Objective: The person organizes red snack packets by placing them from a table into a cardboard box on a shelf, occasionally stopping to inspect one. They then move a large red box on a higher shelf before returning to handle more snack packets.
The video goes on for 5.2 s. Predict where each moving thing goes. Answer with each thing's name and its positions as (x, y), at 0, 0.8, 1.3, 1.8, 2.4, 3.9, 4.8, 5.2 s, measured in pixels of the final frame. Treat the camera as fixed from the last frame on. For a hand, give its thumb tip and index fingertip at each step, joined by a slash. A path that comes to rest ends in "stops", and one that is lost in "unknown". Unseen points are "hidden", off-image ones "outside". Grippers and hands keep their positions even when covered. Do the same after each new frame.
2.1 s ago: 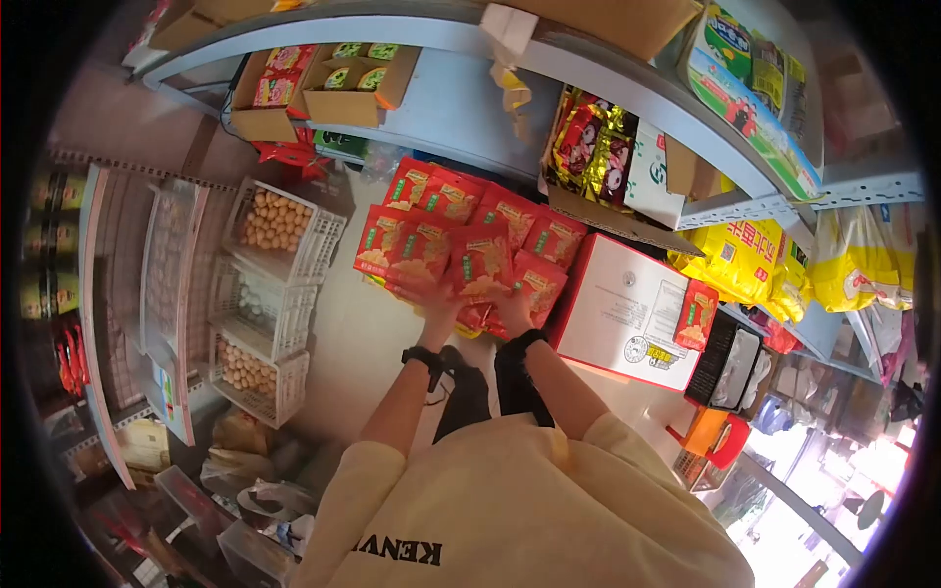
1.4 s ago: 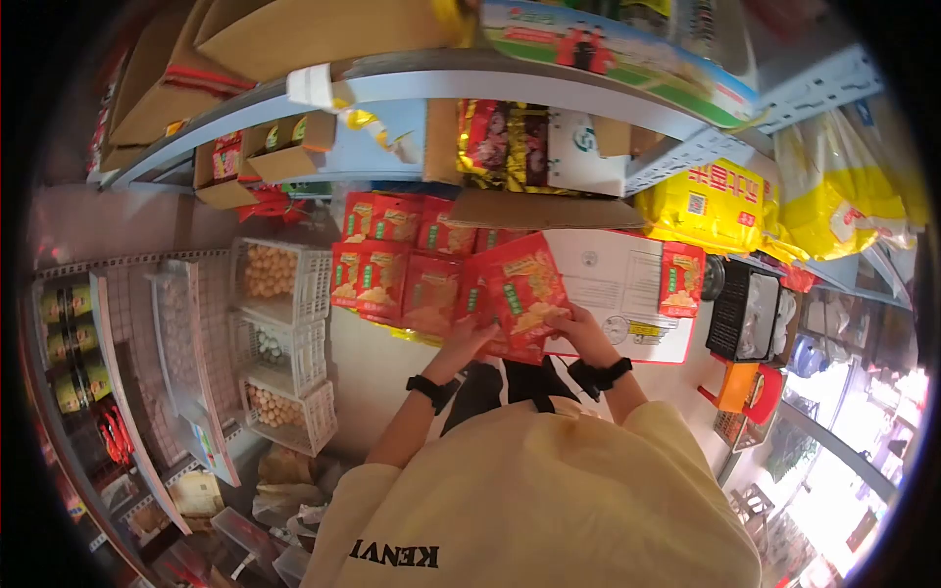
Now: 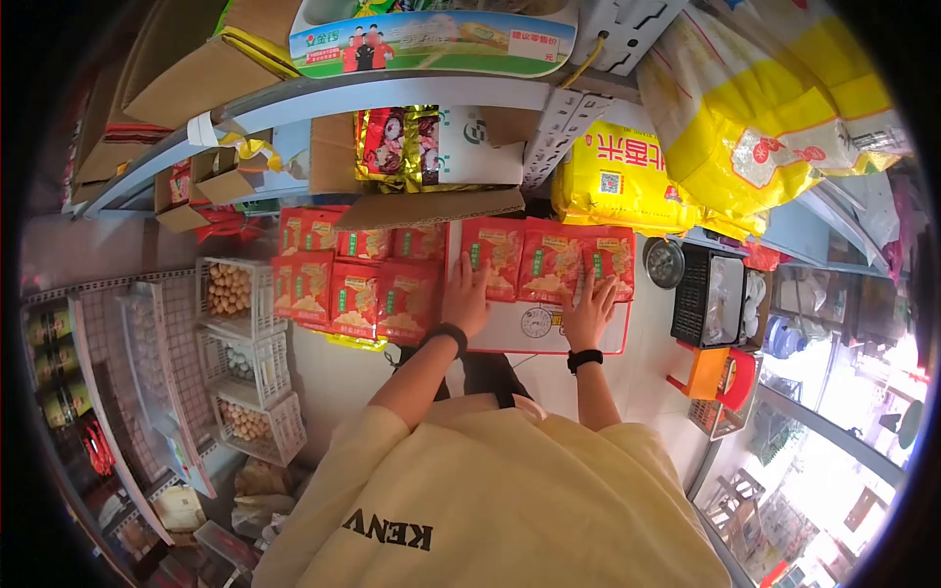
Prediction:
red snack packet: hidden hidden hidden hidden hidden (125, 116) hidden (61, 352)
left hand: (483, 301)/(486, 260) (390, 316)/(380, 295) (316, 339)/(314, 318) (199, 404)/(199, 391) (162, 338)/(164, 324) (100, 143)/(118, 128) unknown
right hand: (564, 293)/(595, 268) (409, 322)/(427, 312) (421, 320)/(430, 308) (311, 363)/(311, 356) (258, 357)/(258, 355) (114, 122)/(131, 118) unknown

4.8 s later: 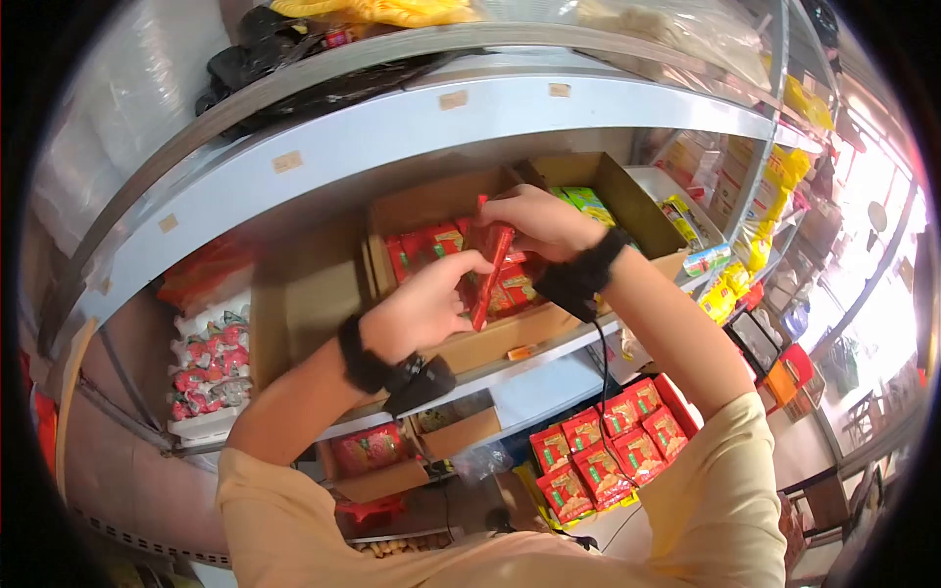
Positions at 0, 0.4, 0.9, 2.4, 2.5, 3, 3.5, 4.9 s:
red snack packet: (490, 265) (679, 447) (745, 542) (776, 382) (774, 372) (734, 348) (726, 347) (726, 347)
left hand: (487, 268)/(488, 265) (657, 493)/(646, 428) (740, 544)/(740, 542) (781, 386)/(769, 375) (779, 377)/(765, 368) (742, 346)/(734, 350) (735, 401)/(727, 403) outside
right hand: (484, 219)/(479, 228) (735, 476)/(740, 417) (763, 564)/(758, 552) (795, 389)/(788, 382) (793, 374)/(787, 366) (749, 347)/(743, 341) (745, 359)/(741, 343) (695, 494)/(686, 493)

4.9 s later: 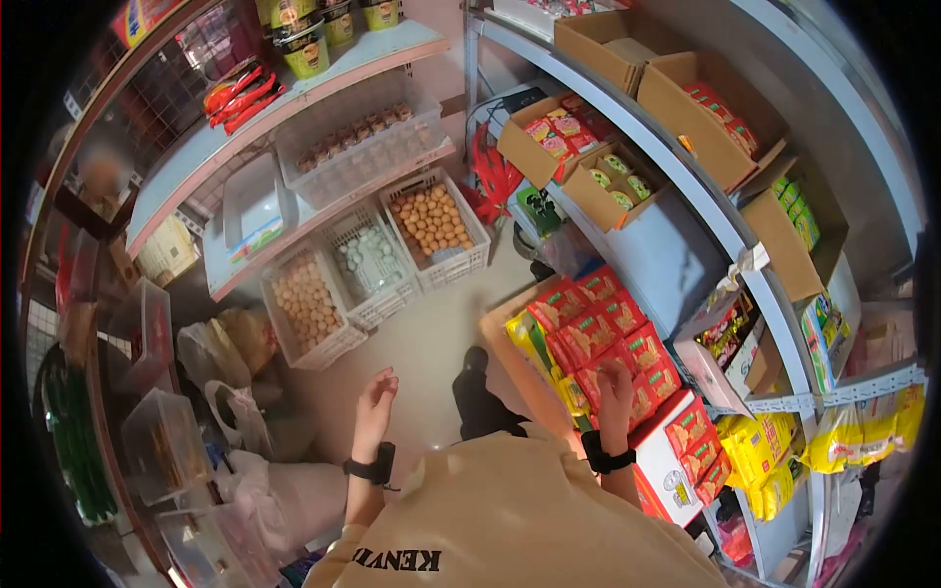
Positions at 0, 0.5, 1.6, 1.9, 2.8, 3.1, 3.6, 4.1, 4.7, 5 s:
red snack packet: hidden hidden (727, 66) (727, 66) (739, 130) (740, 108) (704, 53) (616, 221) (535, 473) (528, 515)
left hand: (392, 385)/(392, 371) (401, 162)/(407, 169) (671, 14)/(692, 36) (740, 59)/(746, 74) (735, 123)/(731, 128) (742, 99)/(743, 105) (683, 26)/(698, 47) (605, 181)/(604, 197) (521, 420)/(511, 420) (521, 476)/(515, 472)
right hand: (603, 376)/(604, 364) (663, 242)/(664, 234) (708, 70)/(725, 67) (734, 76)/(746, 89) (739, 143)/(738, 151) (744, 123)/(740, 134) (708, 58)/(722, 81) (603, 220)/(615, 235) (498, 487)/(526, 497) (495, 528)/(506, 519)

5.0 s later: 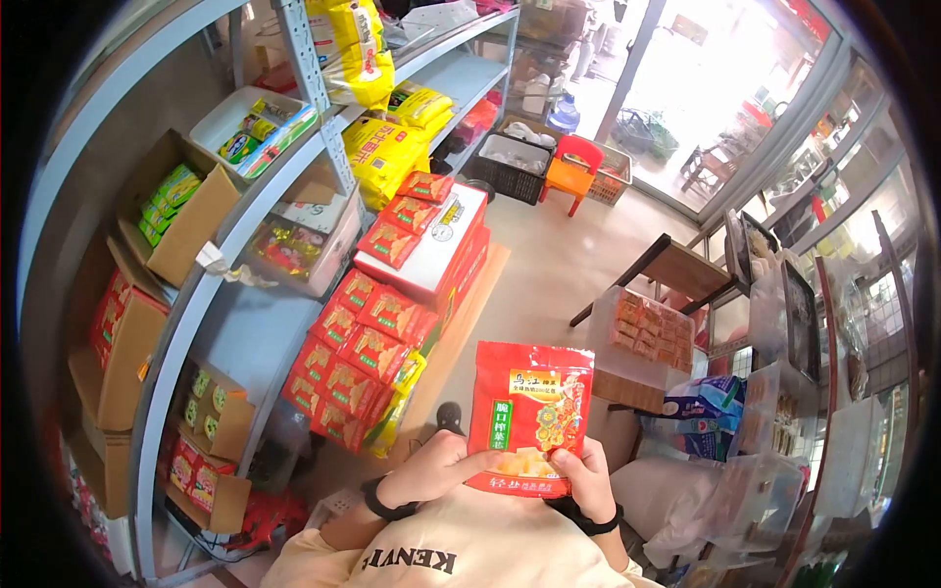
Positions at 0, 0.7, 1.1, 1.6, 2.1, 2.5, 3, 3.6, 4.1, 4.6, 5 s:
red snack packet: (529, 419) (486, 241) (442, 193) (433, 206) (402, 208) stops
left hand: (497, 456)/(497, 452) (458, 251)/(460, 263) (431, 202)/(431, 200) (431, 195)/(426, 198) (410, 208)/(392, 222) (395, 268)/(376, 272) (436, 497)/(405, 506) (328, 580)/(301, 581) (215, 509)/(195, 501) (119, 457)/(103, 437) (44, 357)/(50, 339)
right hand: (555, 452)/(542, 443) (509, 240)/(498, 243) (467, 183)/(461, 186) (451, 201)/(447, 192) (423, 202)/(415, 194) (438, 201)/(433, 203) (382, 264)/(373, 268) (296, 278)/(294, 289) (250, 282)/(258, 288) (151, 381)/(159, 372) (50, 352)/(58, 340)

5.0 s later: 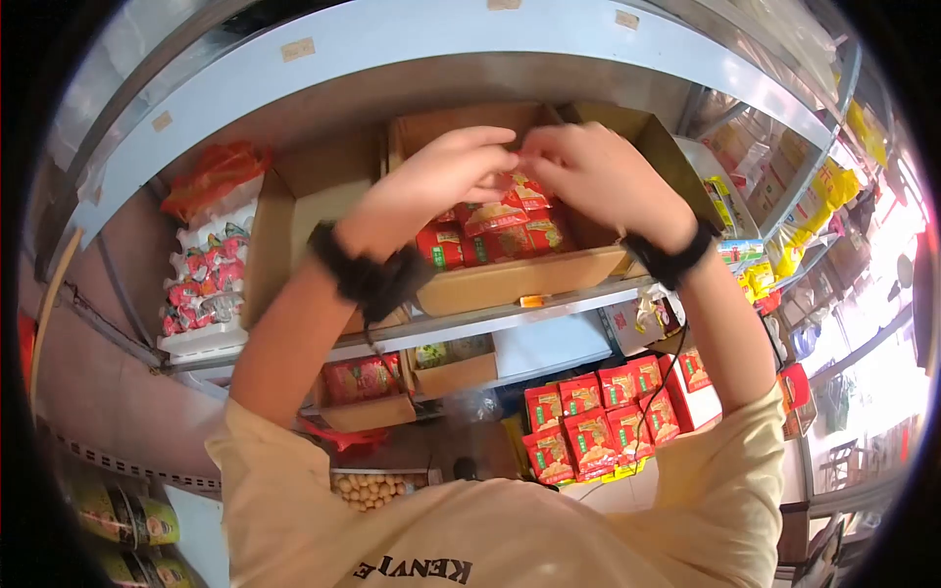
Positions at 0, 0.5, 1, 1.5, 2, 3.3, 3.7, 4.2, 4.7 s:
red snack packet: (491, 210) (491, 200) (488, 202) (603, 184) (635, 472) (779, 488) (804, 411) (770, 372) (718, 356)
left hand: (505, 148)/(518, 145) (501, 179)/(478, 176) (495, 164)/(470, 169) (546, 146)/(558, 144) (606, 468)/(622, 446) (768, 492)/(769, 486) (793, 417)/(795, 411) (768, 380)/(757, 363) (713, 359)/(702, 360)
right hand: (527, 165)/(536, 167) (502, 190)/(511, 190) (506, 192)/(501, 189) (637, 177)/(624, 184) (665, 487)/(658, 467) (783, 513)/(778, 508) (810, 436)/(803, 435) (780, 392)/(774, 388) (733, 366)/(724, 361)

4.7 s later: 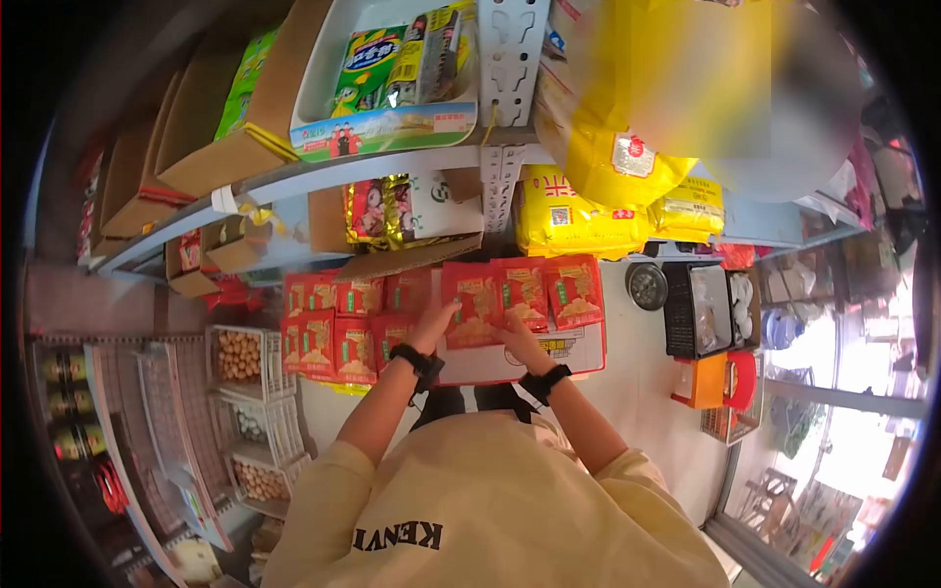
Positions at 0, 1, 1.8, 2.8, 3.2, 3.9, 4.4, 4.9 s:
red snack packet: (472, 303) (449, 305) stops
red snack packet: (182, 116) (182, 116) (182, 116) (182, 116) (182, 116) (182, 115) (164, 107) (59, 208)
left hand: (458, 304)/(458, 298) (286, 421)/(292, 405) (204, 478)/(206, 465) (136, 323)/(145, 317) (72, 292)/(81, 282) (149, 127)/(170, 113) (145, 112)/(151, 110) unknown
right hand: (492, 329)/(491, 314) (403, 380)/(396, 375) (209, 442)/(210, 439) (167, 360)/(176, 357) (72, 298)/(78, 295) (168, 124)/(181, 118) (147, 113)/(156, 114) (46, 238)/(59, 209)

